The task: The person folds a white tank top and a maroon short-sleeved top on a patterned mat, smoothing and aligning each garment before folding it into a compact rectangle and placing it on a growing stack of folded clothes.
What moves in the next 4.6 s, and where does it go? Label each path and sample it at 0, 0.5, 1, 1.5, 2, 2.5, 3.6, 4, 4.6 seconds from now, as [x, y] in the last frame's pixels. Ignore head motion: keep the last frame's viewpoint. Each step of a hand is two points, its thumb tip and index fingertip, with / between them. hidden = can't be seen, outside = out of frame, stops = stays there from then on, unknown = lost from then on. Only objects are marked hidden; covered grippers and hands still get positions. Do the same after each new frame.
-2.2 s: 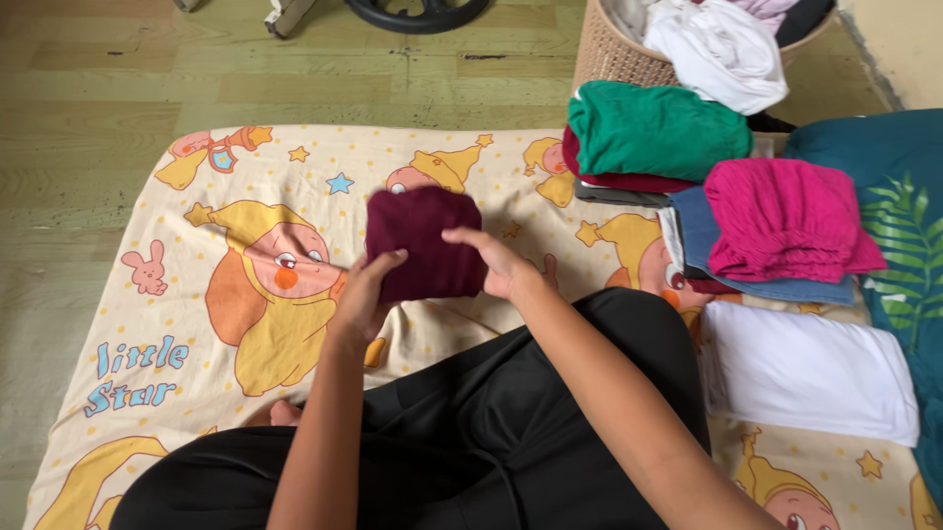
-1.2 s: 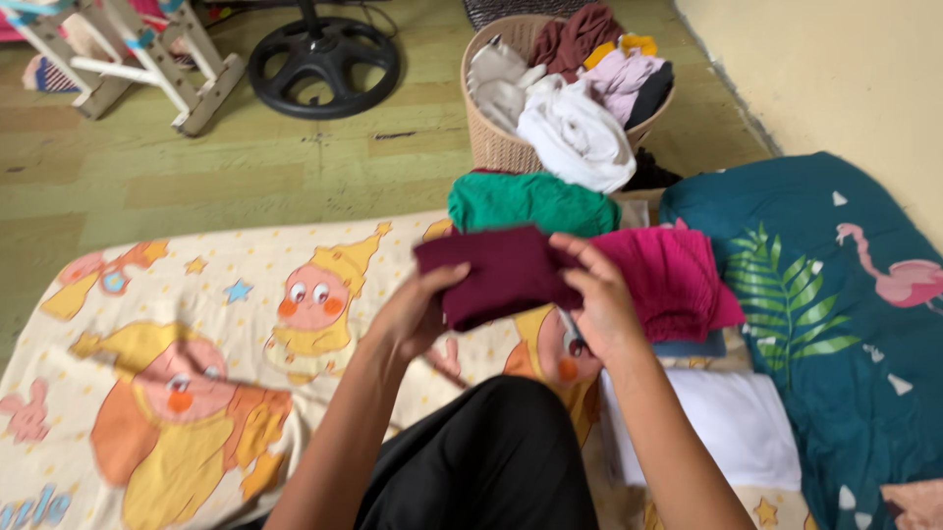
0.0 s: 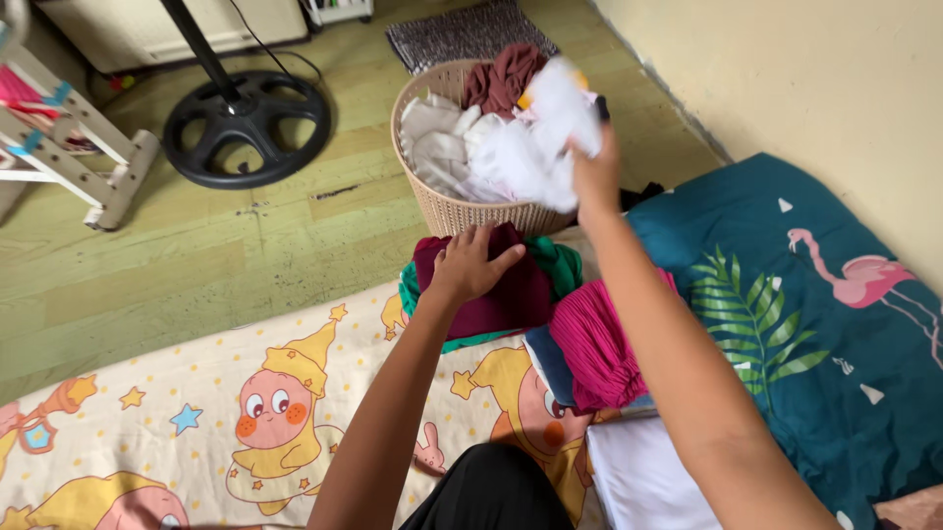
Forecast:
white short-sleeved garment: [542, 144] [284, 291] [201, 522] [238, 472] [229, 462] outside [258, 416] [212, 464] [211, 479]
left hand: [522, 259]/[494, 225] [219, 251]/[272, 208] outside outside/[188, 506] [152, 526]/[154, 522] outside [346, 518]/[333, 510] outside outside
right hand: [568, 137]/[585, 117] [346, 393]/[328, 334] [418, 407]/[413, 405] [344, 456]/[346, 413] [370, 365]/[368, 350] [282, 465]/[303, 454] [354, 475]/[358, 478] outside outside

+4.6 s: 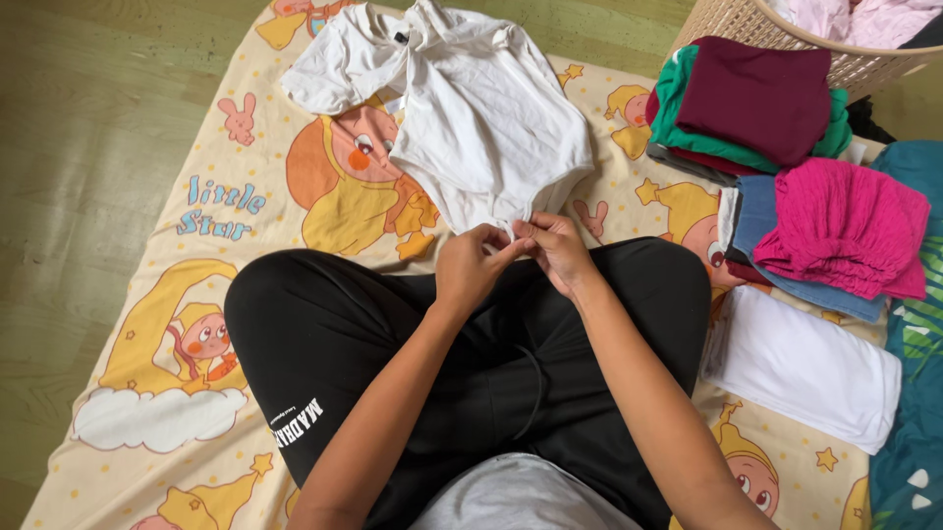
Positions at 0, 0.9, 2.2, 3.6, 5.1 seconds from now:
white short-sleeved garment: [471, 118] [468, 116] [474, 121] [571, 287] [416, 172]
left hand: [529, 245]/[505, 249] [500, 227]/[506, 246] [548, 273]/[542, 274] [548, 381]/[556, 367] [494, 192]/[481, 176]
right hand: [521, 223]/[516, 230] [534, 208]/[521, 208] [559, 206]/[559, 211] [535, 141]/[507, 130] [507, 212]/[502, 156]

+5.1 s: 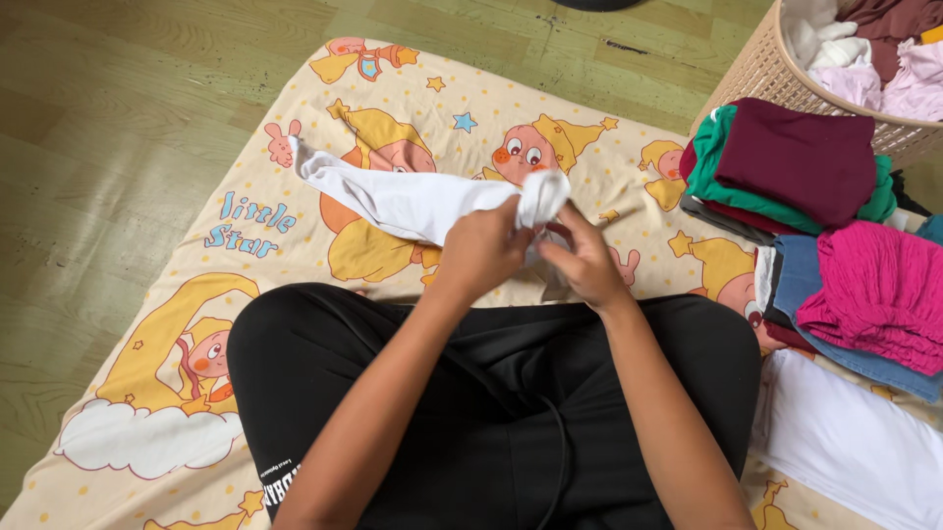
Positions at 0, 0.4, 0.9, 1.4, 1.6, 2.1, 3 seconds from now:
white short-sleeved garment: [457, 206] [487, 210] [544, 226] [591, 253] [567, 242] [530, 243] [519, 221]
left hand: [531, 229]/[519, 214] [473, 191]/[488, 190] [376, 185]/[377, 169] [525, 263]/[506, 252] [488, 194]/[489, 212] [486, 182]/[504, 205] [452, 201]/[463, 165]
right hand: [543, 249]/[541, 196] [543, 233]/[568, 210] [680, 213]/[649, 186] [681, 230]/[634, 192] [670, 216]/[699, 185] [512, 296]/[506, 292] [583, 221]/[586, 188]

